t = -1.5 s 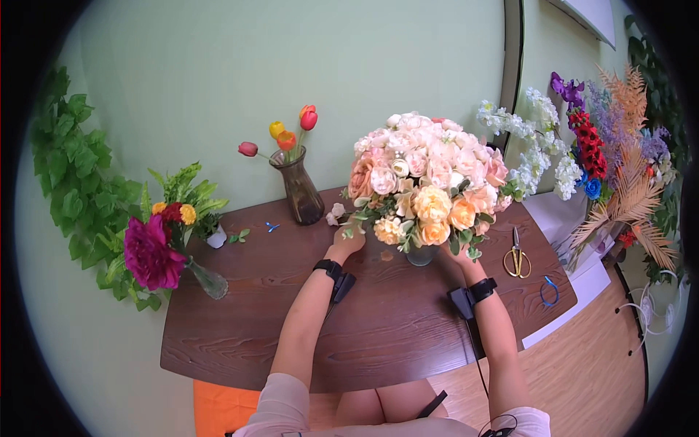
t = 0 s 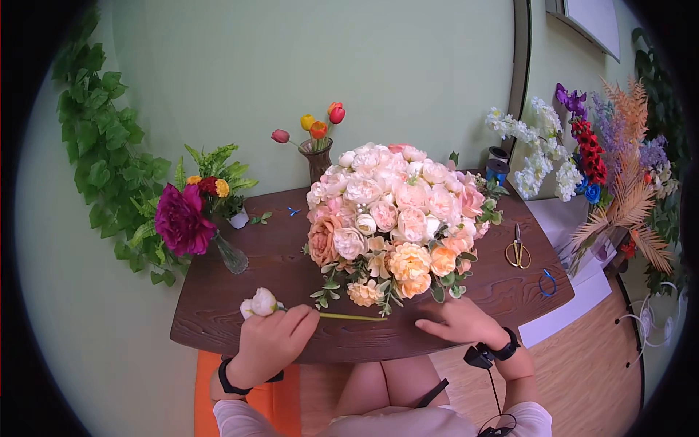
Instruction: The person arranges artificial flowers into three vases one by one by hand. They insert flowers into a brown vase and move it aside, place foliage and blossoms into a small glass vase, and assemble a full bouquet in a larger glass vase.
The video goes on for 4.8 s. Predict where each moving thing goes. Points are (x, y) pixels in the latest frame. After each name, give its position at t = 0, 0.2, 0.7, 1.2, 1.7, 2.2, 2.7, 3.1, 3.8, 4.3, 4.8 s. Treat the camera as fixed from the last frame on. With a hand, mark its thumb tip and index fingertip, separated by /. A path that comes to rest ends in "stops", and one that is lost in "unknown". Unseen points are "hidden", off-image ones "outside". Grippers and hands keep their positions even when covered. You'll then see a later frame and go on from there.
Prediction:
white three-bloom flower stem: (297, 314) (326, 344) (493, 233) (589, 150) (538, 91) (486, 104) (387, 119) (381, 121) (406, 151) (407, 161) (411, 159)
left hand: (304, 325)/(313, 315) (330, 354)/(347, 349) (407, 294)/(431, 262) (421, 236)/(424, 187) (410, 252)/(421, 215) (407, 253)/(417, 217) (405, 253)/(415, 216) (402, 253)/(414, 215) stops
right hand: (424, 326)/(420, 302) (413, 367)/(395, 345) (495, 299)/(479, 302) (594, 146)/(567, 132) (519, 94)/(490, 92) (456, 131)/(439, 129) (407, 159)/(413, 164) (389, 172)/(403, 185) (399, 193)/(412, 193) (407, 200)/(410, 196) (425, 168)/(421, 125)

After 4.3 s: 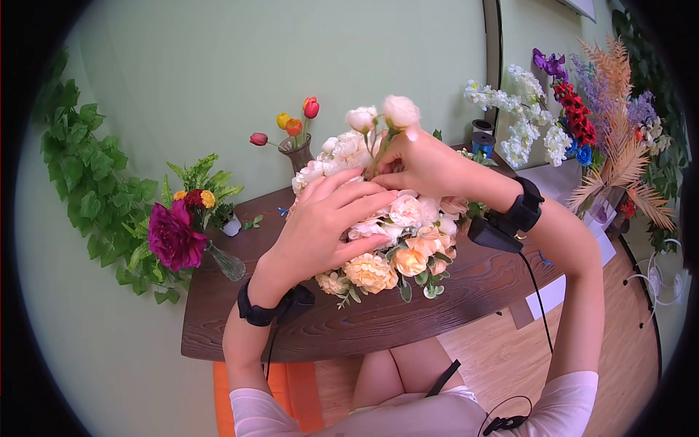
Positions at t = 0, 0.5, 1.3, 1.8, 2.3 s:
white three-bloom flower stem: (377, 144) (375, 140) (372, 167) (382, 176) (379, 186)
left hand: (378, 242)/(387, 199) (377, 240)/(388, 197) (378, 241)/(386, 197) (372, 243)/(387, 202) (372, 239)/(364, 179)
right hand: (381, 183)/(385, 179) (390, 147)/(381, 104) (389, 170)/(374, 156) (396, 169)/(380, 163) (393, 191)/(377, 175)

